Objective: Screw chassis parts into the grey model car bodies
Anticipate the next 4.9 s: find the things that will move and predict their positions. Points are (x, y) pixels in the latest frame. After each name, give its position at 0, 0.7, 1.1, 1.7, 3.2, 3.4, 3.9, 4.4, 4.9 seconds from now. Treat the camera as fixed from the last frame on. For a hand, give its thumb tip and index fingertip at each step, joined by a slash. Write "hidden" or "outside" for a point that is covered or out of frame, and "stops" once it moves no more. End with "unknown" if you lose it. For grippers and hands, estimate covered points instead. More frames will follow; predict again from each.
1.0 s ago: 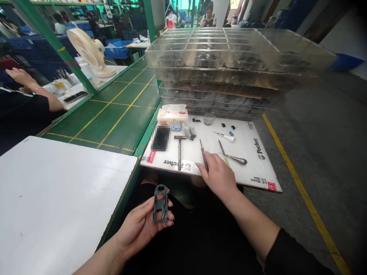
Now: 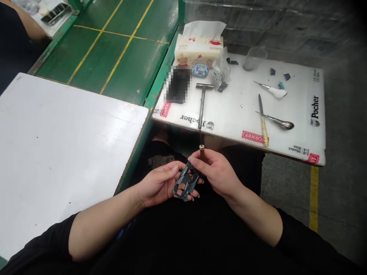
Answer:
grey model car body: (186, 182) (187, 183) (188, 183) (176, 162) (181, 164) (181, 164) (181, 165) (180, 163) (171, 158)
small file with dark red handle: (202, 149) (200, 151) (201, 149) (204, 164) (200, 166) (199, 167) (198, 168) (198, 165) (193, 161)
left hand: (180, 166)/(190, 172) (186, 174)/(191, 175) (188, 180)/(192, 175) (173, 161)/(176, 157) (177, 169)/(184, 152) (177, 169)/(183, 151) (178, 170)/(184, 153) (176, 166)/(182, 148) (177, 170)/(173, 148)
right hand: (190, 159)/(190, 162) (187, 160)/(188, 164) (188, 163)/(187, 161) (208, 173)/(203, 169) (207, 175)/(198, 168) (206, 175)/(197, 168) (205, 174)/(196, 169) (206, 173)/(197, 167) (202, 175)/(192, 163)

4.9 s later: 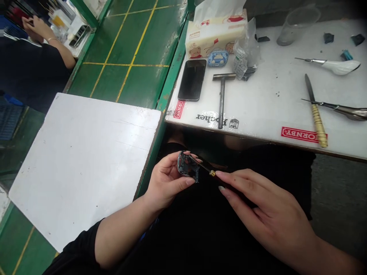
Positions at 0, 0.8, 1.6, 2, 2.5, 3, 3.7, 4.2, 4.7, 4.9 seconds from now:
grey model car body: (187, 167) (189, 168) (192, 172) (193, 173) (192, 175) (192, 176) (193, 175) (177, 156) (190, 171) (194, 176)
small file with dark red handle: (216, 176) (212, 177) (218, 181) (220, 182) (220, 183) (219, 184) (221, 182) (236, 151) (270, 104) (272, 109)
left hand: (195, 182)/(188, 154) (198, 182)/(189, 155) (201, 187)/(194, 159) (200, 187)/(195, 160) (198, 184)/(194, 160) (199, 187)/(195, 161) (200, 187)/(194, 159) (179, 157)/(175, 143) (201, 182)/(194, 156) (206, 192)/(200, 160)
right hand: (228, 189)/(214, 174) (226, 195)/(213, 176) (234, 198)/(218, 182) (232, 194)/(219, 183) (233, 196)/(221, 185) (234, 199)/(221, 186) (229, 193)/(218, 184) (246, 162)/(234, 151) (262, 131)/(260, 118) (214, 174)/(212, 171)

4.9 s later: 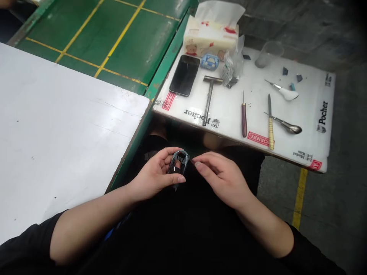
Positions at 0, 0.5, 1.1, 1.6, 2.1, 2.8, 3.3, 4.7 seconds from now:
grey model car body: (178, 166) (187, 174) (183, 169) stops
left hand: (187, 180)/(184, 152) (189, 179)/(189, 160) (185, 166)/(186, 154) (187, 172)/(186, 158) (184, 171)/(183, 155) (185, 171)/(187, 159) (187, 176)/(186, 158) (184, 171)/(184, 156)
right hand: (196, 164)/(194, 163) (193, 166)/(194, 172) (194, 162)/(191, 170) (190, 176)/(189, 179) (195, 165)/(187, 164) (193, 173)/(187, 164) (192, 170)/(190, 173) (190, 170)/(191, 176)

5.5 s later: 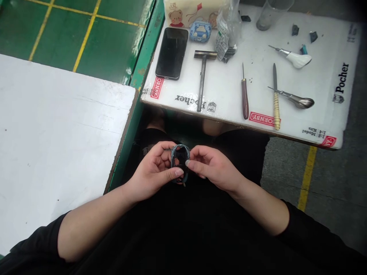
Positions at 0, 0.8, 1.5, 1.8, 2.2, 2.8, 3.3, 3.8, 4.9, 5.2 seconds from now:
grey model car body: (179, 163) (179, 159) (178, 168) (181, 183) (181, 187) (183, 188) (187, 187) (184, 168) (181, 163) (179, 160)
left hand: (183, 171)/(179, 149) (180, 165)/(176, 147) (179, 179)/(181, 169) (184, 200)/(182, 191) (182, 200)/(182, 198) (178, 199)/(182, 197) (182, 197)/(185, 199) (184, 181)/(192, 159) (183, 163)/(188, 151) (177, 153)/(187, 149)
right hand: (184, 165)/(189, 164) (182, 170)/(184, 163) (187, 174)/(187, 166) (193, 187)/(189, 179) (193, 188)/(189, 182) (196, 182)/(188, 176) (196, 180)/(185, 174) (186, 181)/(188, 174) (188, 159)/(186, 165) (224, 131)/(218, 135)

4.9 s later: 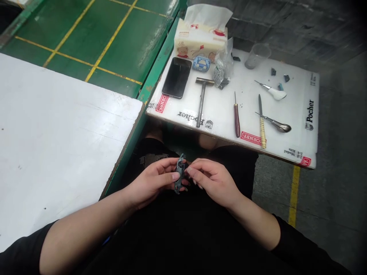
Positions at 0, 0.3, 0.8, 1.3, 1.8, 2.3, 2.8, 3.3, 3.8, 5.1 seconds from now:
grey model car body: (180, 173) (178, 170) (175, 163) stops
pick with curved steel handle: (277, 125) (277, 125) (277, 125) (230, 163) (205, 169) (201, 170) (205, 168) (195, 164) (193, 163) (191, 163)
left hand: (182, 174)/(186, 162) (177, 164)/(186, 161) (172, 156)/(179, 152) (171, 161)/(174, 159) (170, 166)/(172, 160) (169, 164)/(171, 159) (173, 170)/(174, 151) (174, 167)/(176, 150) stops
right hand: (187, 170)/(185, 176) (220, 147)/(214, 150) (276, 126)/(278, 124) (226, 173)/(234, 155) (207, 174)/(208, 164) (202, 176)/(203, 168) (203, 168)/(197, 165) (200, 168)/(193, 162) (197, 167)/(192, 160) (196, 169)/(188, 159)

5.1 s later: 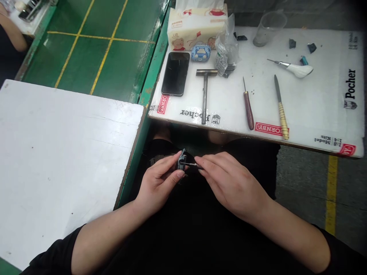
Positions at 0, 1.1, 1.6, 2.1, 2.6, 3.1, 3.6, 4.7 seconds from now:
grey model car body: (182, 163) (184, 164) (180, 162) (180, 162) (180, 164) (183, 164) (188, 169) (188, 172)
pick with curved steel handle: (198, 166) (197, 167) (197, 166) (296, 108) (298, 102) (306, 110) (297, 114) (297, 114)
left hand: (183, 172)/(183, 153) (186, 174)/(185, 154) (184, 171)/(181, 152) (181, 158)/(183, 151) (184, 160)/(185, 152) (183, 161)/(183, 156) (187, 168)/(189, 160) (181, 170)/(186, 165)
right hand: (205, 170)/(195, 160) (205, 171)/(196, 164) (206, 171)/(196, 165) (285, 110)/(278, 106) (288, 103)/(279, 101) (302, 113)/(299, 101) (196, 162)/(196, 163) (195, 165)/(195, 165)

